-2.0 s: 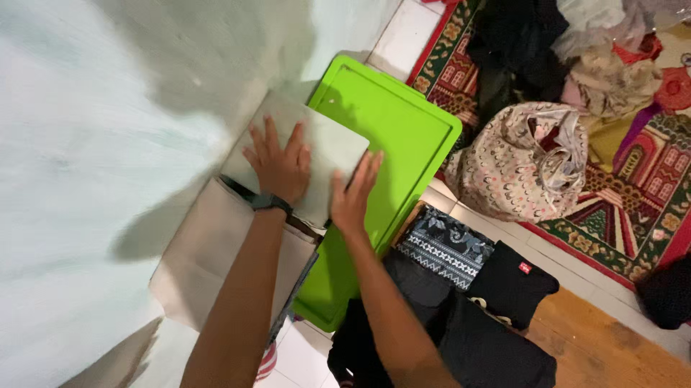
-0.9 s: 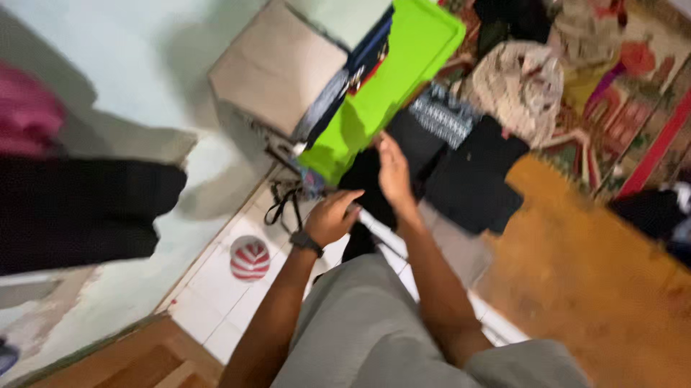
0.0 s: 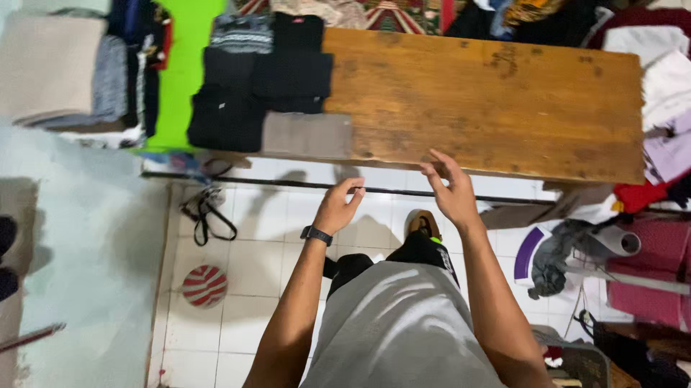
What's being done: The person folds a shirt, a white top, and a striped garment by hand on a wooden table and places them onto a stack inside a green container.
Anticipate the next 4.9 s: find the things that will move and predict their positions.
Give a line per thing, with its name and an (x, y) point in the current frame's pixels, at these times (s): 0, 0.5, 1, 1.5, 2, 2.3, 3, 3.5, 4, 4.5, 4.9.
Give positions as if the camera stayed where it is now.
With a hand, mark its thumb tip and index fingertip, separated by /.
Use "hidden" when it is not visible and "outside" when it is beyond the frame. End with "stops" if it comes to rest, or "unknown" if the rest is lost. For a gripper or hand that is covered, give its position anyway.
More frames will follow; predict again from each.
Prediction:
white top with dark stitching: (666, 86) (666, 86) (666, 86) (666, 86) (622, 76) (650, 59) (566, 103) (513, 143) (486, 136) (477, 136) (492, 124)
left hand: (364, 191)/(363, 179) (489, 194)/(487, 189) (513, 172)/(508, 171) (553, 154)/(531, 119) (544, 170)/(519, 131) (549, 166)/(522, 127) (509, 137)/(504, 136) (444, 167)/(447, 169) (440, 160)/(435, 147) (496, 168)/(484, 168) (503, 139)/(494, 133)
right hand: (427, 170)/(429, 151) (591, 200)/(586, 194) (632, 197)/(625, 195) (642, 123)/(639, 120) (613, 92)/(625, 100) (628, 89)/(634, 87) (581, 107)/(581, 96) (570, 121)/(565, 119) (532, 158)/(539, 154) (528, 153)/(538, 142) (527, 145)/(531, 142)

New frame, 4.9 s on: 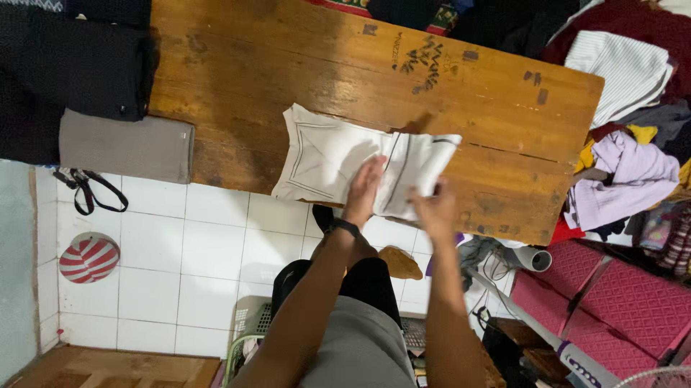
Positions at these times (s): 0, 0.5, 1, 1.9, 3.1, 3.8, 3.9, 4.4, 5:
white top with dark stitching: (362, 164) (325, 171) (330, 163) (126, 268) outside outside outside outside outside
left hand: (385, 175)/(380, 160) (305, 172)/(313, 169) (314, 173)/(305, 150) (97, 252)/(114, 198) outside outside outside outside outside
right hand: (410, 192)/(419, 186) (342, 184)/(354, 157) (350, 170)/(368, 160) (128, 378)/(125, 330) outside outside outside outside outside

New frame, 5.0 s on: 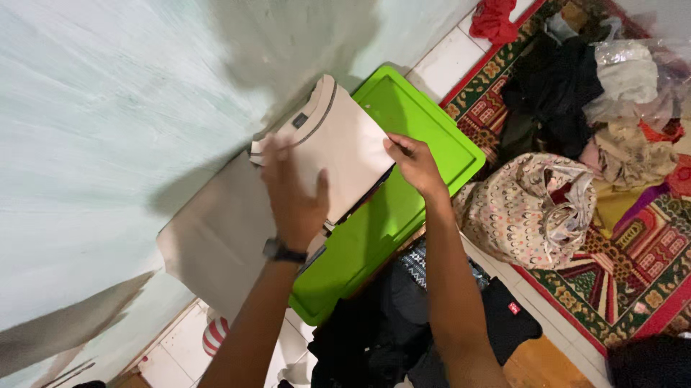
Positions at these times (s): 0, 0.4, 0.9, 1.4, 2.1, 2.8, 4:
left hand: (318, 170)/(278, 143) (341, 158)/(330, 126) (347, 186)/(332, 156) (346, 343)/(342, 308) outside outside outside
right hand: (385, 142)/(388, 134) (342, 151)/(347, 121) (380, 160)/(382, 144) (363, 262)/(387, 229) outside outside outside

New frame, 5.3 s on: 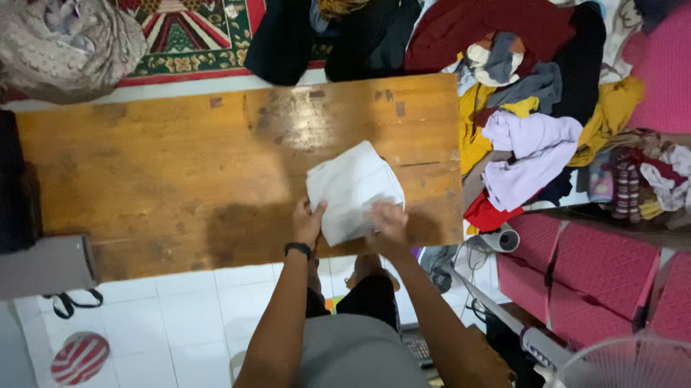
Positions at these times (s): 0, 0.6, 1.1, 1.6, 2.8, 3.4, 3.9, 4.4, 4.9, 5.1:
black-and-white striped garment: (354, 192) (337, 215) (297, 216) (318, 222) (318, 218) (319, 223) (325, 225) (351, 219) (353, 209) (352, 209)
left hand: (326, 197)/(318, 191) (325, 221)/(321, 213) (225, 227)/(213, 219) (266, 246)/(253, 226) (286, 214)/(285, 197) (261, 223)/(258, 203) (257, 242)/(254, 236) (344, 245)/(334, 222) (336, 221)/(324, 198) (340, 221)/(326, 195)
right hand: (373, 226)/(368, 212) (340, 234)/(347, 227) (373, 217)/(386, 211) (372, 233)/(378, 215) (298, 243)/(306, 236) (294, 245)/(290, 223) (289, 252)/(293, 228) (346, 221)/(334, 219) (379, 207)/(377, 197) (381, 204)/(378, 195)

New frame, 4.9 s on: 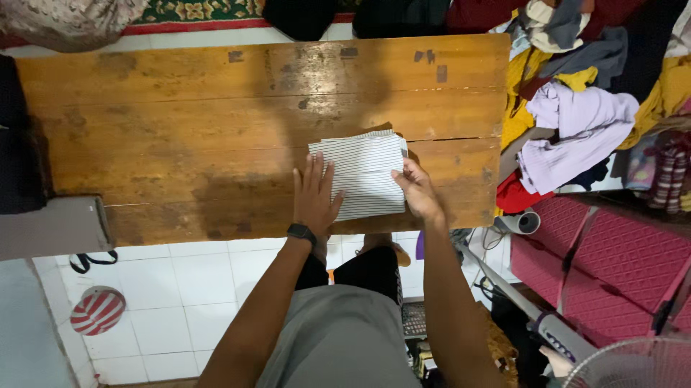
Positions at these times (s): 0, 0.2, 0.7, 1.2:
left hand: (342, 189)/(329, 162) (347, 188)/(331, 158) (329, 156)/(327, 145) (333, 164)/(322, 152)
right hand: (391, 173)/(389, 162) (393, 170)/(390, 159) (382, 191)/(393, 165) (387, 193)/(396, 168)

